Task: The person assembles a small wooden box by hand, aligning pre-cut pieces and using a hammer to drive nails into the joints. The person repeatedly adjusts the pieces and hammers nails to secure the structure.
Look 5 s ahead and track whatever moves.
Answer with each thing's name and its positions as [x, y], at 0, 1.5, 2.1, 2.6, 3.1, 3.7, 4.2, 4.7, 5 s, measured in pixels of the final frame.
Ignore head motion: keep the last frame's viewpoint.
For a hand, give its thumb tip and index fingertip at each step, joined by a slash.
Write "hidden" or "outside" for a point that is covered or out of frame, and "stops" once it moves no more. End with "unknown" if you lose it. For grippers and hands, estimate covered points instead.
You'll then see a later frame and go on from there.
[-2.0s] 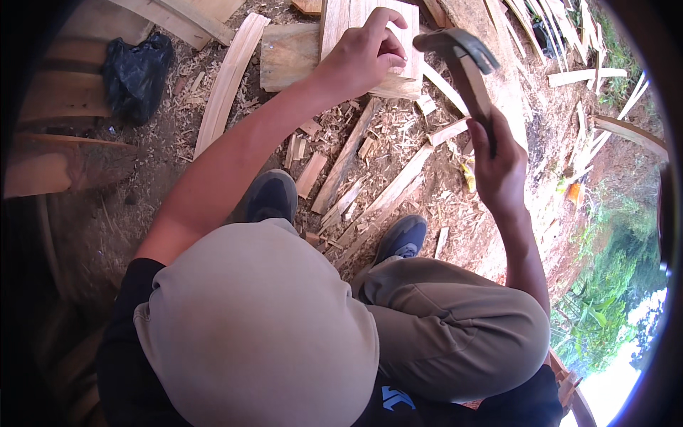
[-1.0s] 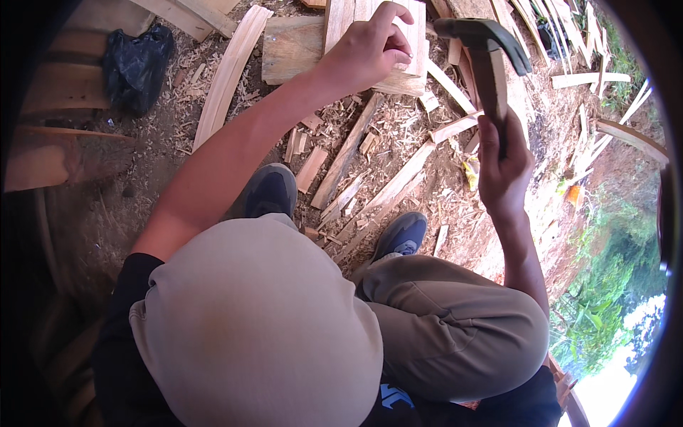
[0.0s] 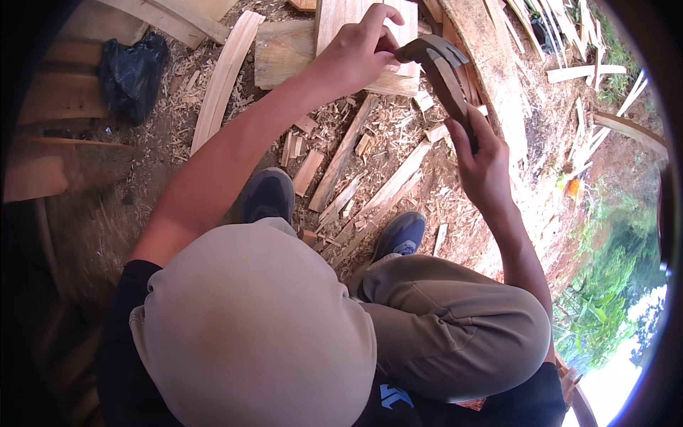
claw hammer with wooden handle: [448, 88] [450, 86] [466, 87] [440, 91] [432, 92] [432, 90] [437, 88] stops
left hand: [390, 51]/[391, 21] [389, 53]/[390, 18] [399, 61]/[401, 13] [373, 52]/[407, 13] [370, 59]/[378, 36] [374, 74]/[374, 52] stops
right hand: [457, 122]/[459, 104] [457, 123]/[459, 103] [461, 114]/[460, 111] [441, 118]/[443, 117] [437, 120]/[437, 112] [439, 117]/[438, 118] [446, 119]/[446, 108] [448, 123]/[448, 109] [451, 121]/[452, 110]

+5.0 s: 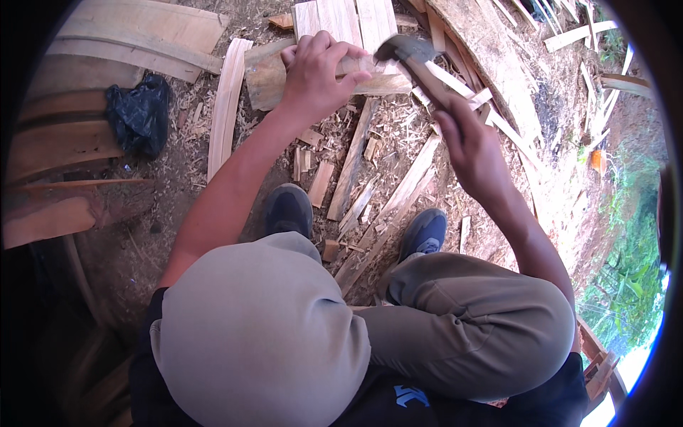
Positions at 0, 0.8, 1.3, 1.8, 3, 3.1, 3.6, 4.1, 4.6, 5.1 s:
claw hammer with wooden handle: [427, 80] [453, 57] [438, 80] [458, 57] [447, 53] [437, 53] [441, 50] [440, 59] [420, 47] [411, 46]
left hand: [366, 76]/[361, 55] [365, 74]/[360, 53] [364, 77]/[361, 56] [363, 75]/[360, 53] [363, 79]/[358, 57] [363, 80]/[359, 57] [362, 79]/[358, 57] [357, 79]/[354, 56] [317, 41]/[287, 18] [322, 40]/[284, 17]
right hand: [445, 112]/[445, 100] [461, 98]/[460, 94] [449, 107]/[459, 107] [460, 96]/[463, 95] [450, 44]/[441, 64] [438, 45]/[432, 67] [438, 42]/[433, 63] [404, 57]/[420, 63] [385, 57]/[403, 53] [381, 58]/[402, 53]

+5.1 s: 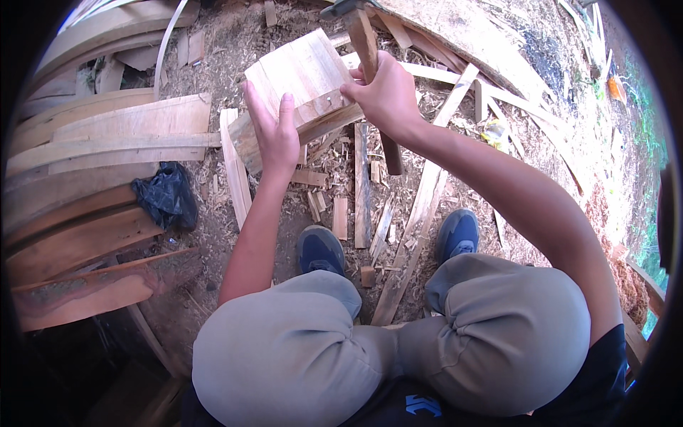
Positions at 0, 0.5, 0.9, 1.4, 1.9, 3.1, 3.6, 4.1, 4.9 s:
claw hammer with wooden handle: [370, 62] [369, 72] [360, 77] [358, 76] [359, 75] [362, 66] [365, 66] [368, 68] [375, 68]
left hand: [286, 94]/[250, 83] [313, 109]/[259, 75] [318, 138]/[273, 72] [312, 132]/[271, 57] [319, 128]/[261, 65] [327, 121]/[315, 84] [328, 123]/[317, 84] [329, 124]/[319, 87] [332, 119]/[320, 88]
right hand: [346, 87]/[366, 72] [360, 104]/[364, 78] [351, 115]/[361, 88] [350, 112]/[361, 88] [352, 113]/[362, 87] [352, 101]/[361, 75] [355, 101]/[364, 79] [355, 101]/[365, 77] [357, 99]/[372, 79]

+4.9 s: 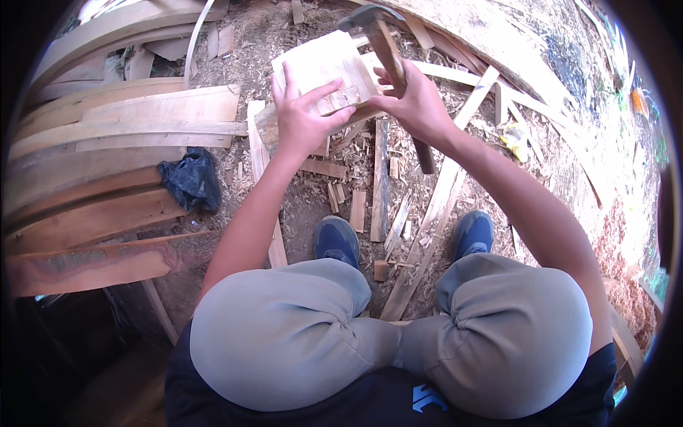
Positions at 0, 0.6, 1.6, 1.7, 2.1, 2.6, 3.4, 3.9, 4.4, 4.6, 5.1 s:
claw hammer with wooden handle: [393, 66] [393, 97] [412, 73] [429, 50] [401, 86] [424, 51] [398, 66] [397, 97] [404, 102] [427, 61] [421, 53]
right hand: [374, 96]/[390, 77] [411, 121]/[425, 116] [428, 105]/[434, 102] [430, 101]/[441, 97] [420, 114]/[428, 110] [423, 104]/[432, 101] [416, 98]/[428, 93] [415, 116]/[426, 114] [422, 119]/[430, 111] [418, 112]/[432, 106] [417, 107]/[432, 105]

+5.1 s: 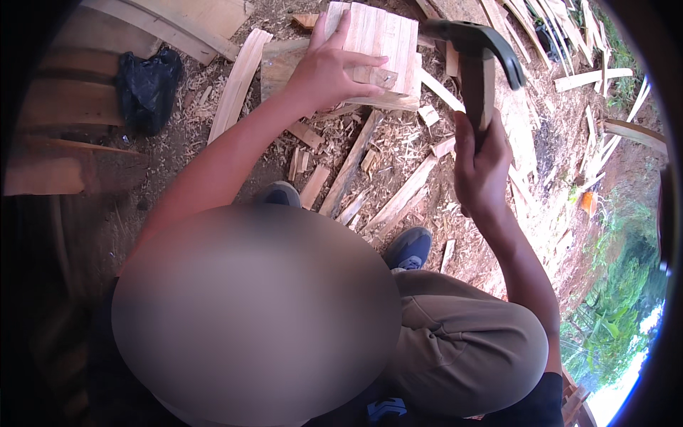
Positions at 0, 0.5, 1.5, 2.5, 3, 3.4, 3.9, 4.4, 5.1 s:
claw hammer with wooden handle: [477, 88] [482, 94] [465, 87] [495, 110] [456, 99] [504, 106] [483, 87] [454, 103] [432, 114]
right hand: [446, 124]/[456, 130] [446, 129]/[457, 131] [454, 121]/[467, 119] [461, 152]/[467, 134] [459, 140]/[464, 139] [471, 142]/[476, 143] [465, 132]/[471, 132] [451, 143]/[460, 143] [438, 150]/[443, 143]

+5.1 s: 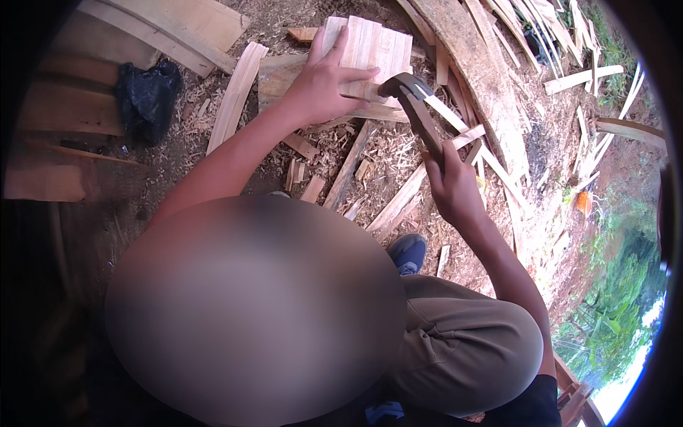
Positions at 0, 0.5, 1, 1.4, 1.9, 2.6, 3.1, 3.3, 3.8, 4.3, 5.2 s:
claw hammer with wooden handle: [423, 123] [423, 129] [419, 127] [462, 116] [480, 86] [517, 114] [450, 107] [428, 113] [443, 106] [438, 59] [409, 49]
right hand: [429, 157]/[435, 151] [430, 162]/[438, 162] [428, 160]/[438, 160] [441, 150]/[451, 154] [477, 128]/[472, 131] [480, 153]/[472, 141] [441, 143]/[448, 148] [436, 148]/[443, 158] [444, 142]/[449, 150] [413, 74]/[426, 75] [393, 66]/[400, 67]

